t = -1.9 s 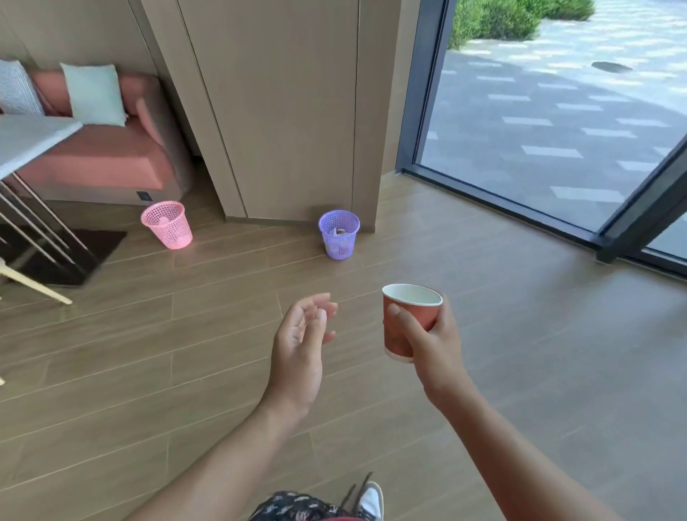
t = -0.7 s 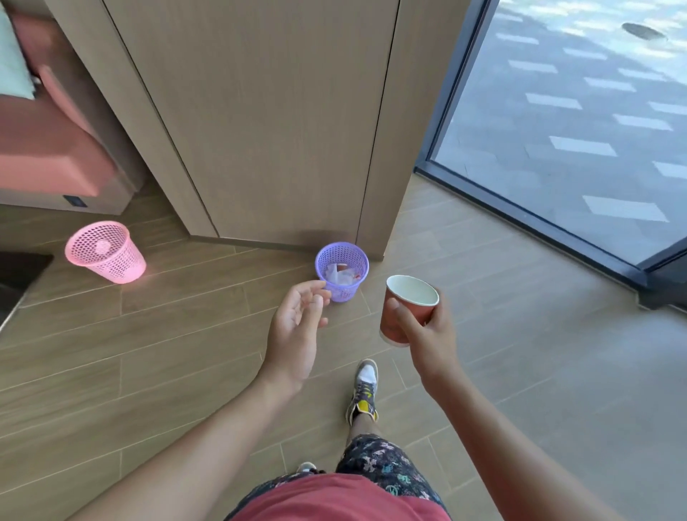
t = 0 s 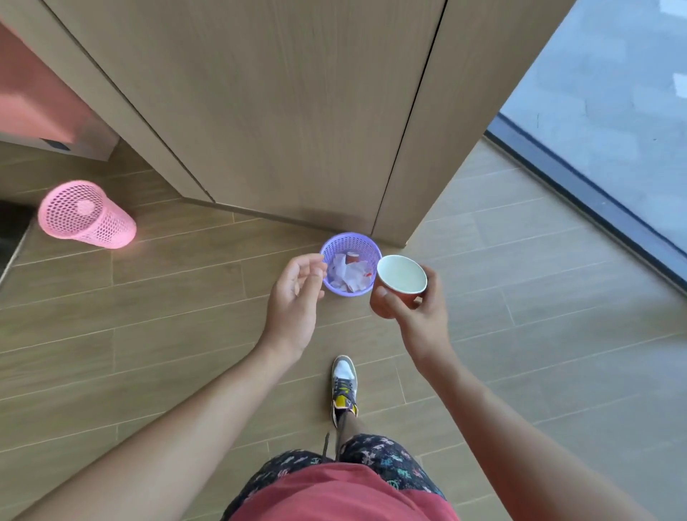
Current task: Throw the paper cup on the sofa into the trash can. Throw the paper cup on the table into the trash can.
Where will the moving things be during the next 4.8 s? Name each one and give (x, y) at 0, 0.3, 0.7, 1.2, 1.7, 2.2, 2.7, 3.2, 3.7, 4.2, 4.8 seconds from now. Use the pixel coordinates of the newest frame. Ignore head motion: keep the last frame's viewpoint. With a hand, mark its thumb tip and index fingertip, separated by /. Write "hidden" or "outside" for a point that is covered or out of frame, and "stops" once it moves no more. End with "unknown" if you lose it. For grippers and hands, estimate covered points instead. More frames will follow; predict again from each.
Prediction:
red paper cup: (398, 285) (382, 224) (340, 240) (340, 240) hidden hidden hidden hidden hidden hidden hidden
left hand: (319, 268)/(327, 261) (319, 230)/(325, 222) (289, 211)/(294, 203) (255, 207)/(260, 197) (4, 393)/(9, 374) outside unknown
right hand: (380, 293)/(404, 272) (363, 237)/(389, 213) (374, 232)/(389, 221) (365, 216)/(369, 211) (101, 292)/(111, 283) outside unknown

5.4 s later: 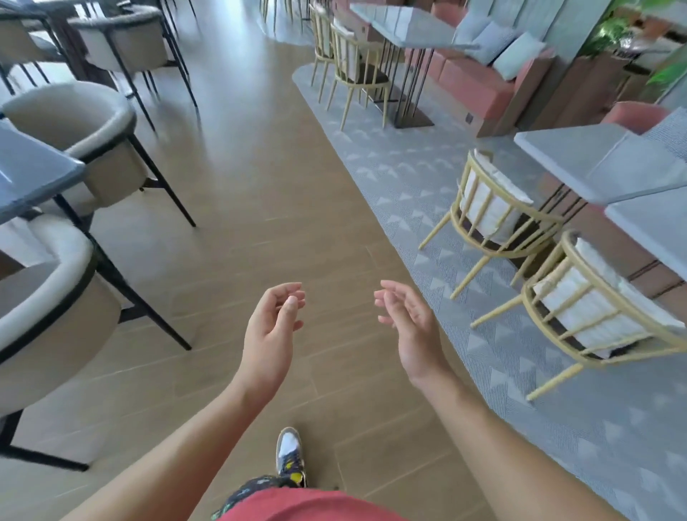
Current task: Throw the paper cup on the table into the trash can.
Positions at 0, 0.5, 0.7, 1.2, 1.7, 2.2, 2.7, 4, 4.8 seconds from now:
left hand: (289, 299)/(302, 290) (299, 172)/(305, 168) (309, 136)/(315, 131) (320, 79)/(325, 75) (292, 38)/(296, 36) (266, 14)/(268, 11) outside outside outside
right hand: (387, 292)/(377, 284) (355, 163)/(349, 165) (358, 130)/(353, 134) (358, 66)/(354, 74) (323, 28)/(320, 33) (293, 13)/(290, 17) outside outside outside

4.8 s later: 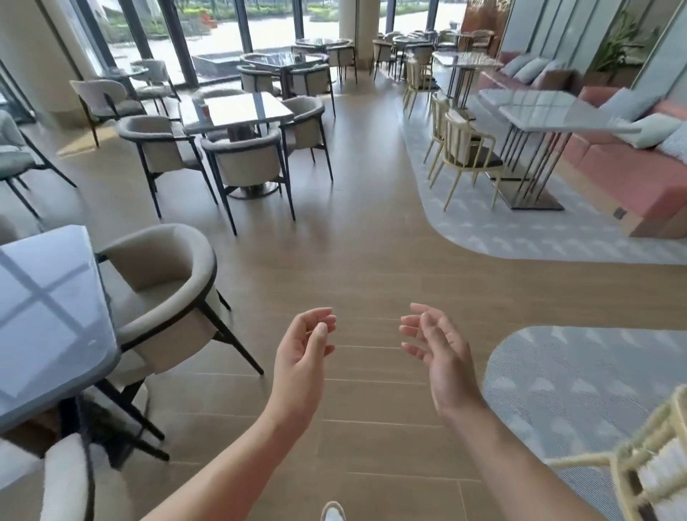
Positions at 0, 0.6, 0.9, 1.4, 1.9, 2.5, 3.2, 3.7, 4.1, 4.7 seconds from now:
left hand: (320, 325)/(332, 314) (338, 183)/(343, 181) (355, 147)/(361, 142) (363, 119)/(366, 118) (354, 93)/(357, 89) (372, 71)/(374, 70) (374, 61)/(376, 59) (387, 55)/(389, 55) (402, 48)/(404, 47) (415, 46)/(417, 45)
right hand: (423, 315)/(408, 309) (394, 183)/(385, 185) (407, 139)/(400, 144) (402, 118)/(397, 122) (383, 89)/(379, 93) (396, 68)/(393, 72) (393, 56)/(391, 59) (403, 55)/(401, 58) (420, 49)/(418, 51) (432, 47)/(430, 48)

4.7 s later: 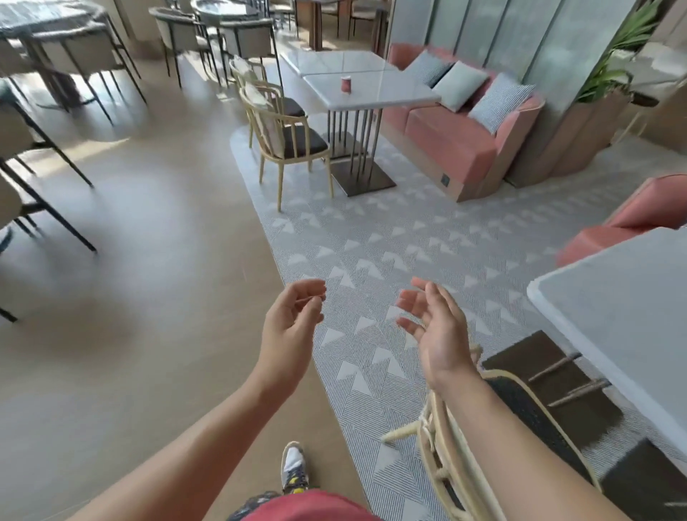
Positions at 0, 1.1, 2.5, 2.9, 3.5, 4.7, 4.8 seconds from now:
red paper cup: (346, 84) (346, 84) (346, 84) (346, 84) (346, 85) (295, 45) (288, 47)
left hand: (318, 301)/(326, 288) (352, 97)/(356, 94) (340, 49)/(341, 47) (346, 45)/(346, 44) (335, 49)/(334, 49) (288, 47)/(284, 47) (282, 49)/(276, 49)
right hand: (427, 285)/(409, 283) (393, 94)/(386, 100) (362, 47)/(360, 52) (364, 42)/(365, 47) (345, 87)/(346, 80) (293, 41)/(287, 40) (287, 42)/(279, 42)

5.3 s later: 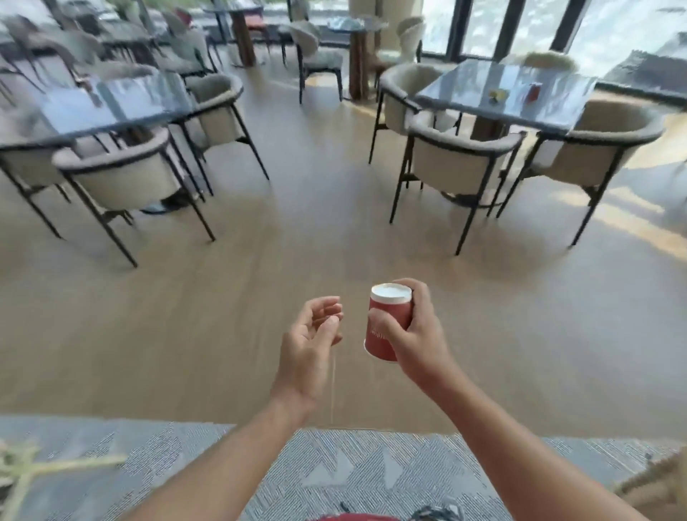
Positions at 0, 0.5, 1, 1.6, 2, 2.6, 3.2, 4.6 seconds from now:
red paper cup: (389, 321) (178, 260) (84, 197) outside outside outside outside outside
left hand: (337, 318)/(339, 303) (133, 276)/(133, 266) (38, 219)/(32, 210) outside outside outside outside outside
right hand: (373, 315)/(388, 289) (160, 252)/(177, 238) (66, 190)/(77, 180) outside outside outside outside outside

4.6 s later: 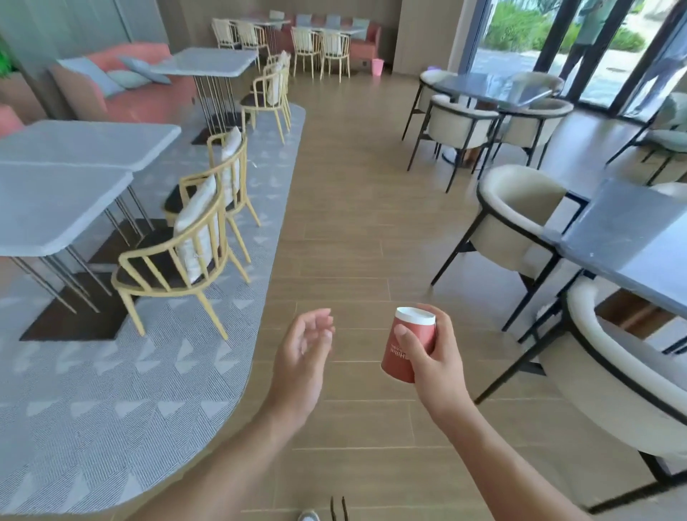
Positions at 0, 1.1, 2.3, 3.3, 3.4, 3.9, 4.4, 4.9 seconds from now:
red paper cup: (409, 344) (403, 124) (395, 63) (398, 46) (399, 46) (402, 38) (399, 34) (403, 31)
left hand: (328, 333)/(331, 315) (375, 123)/(375, 120) (377, 62)/(377, 60) (382, 47)/(383, 43) (383, 48)/(384, 44) (389, 38)/(389, 36) (387, 33)/(388, 32) (393, 28)/(394, 27)
right hand: (402, 331)/(414, 307) (400, 118)/(405, 115) (393, 59)/(396, 59) (397, 41)/(400, 42) (398, 42)/(401, 43) (401, 35)/(403, 36) (398, 31)/(401, 33) (402, 28)/(404, 29)

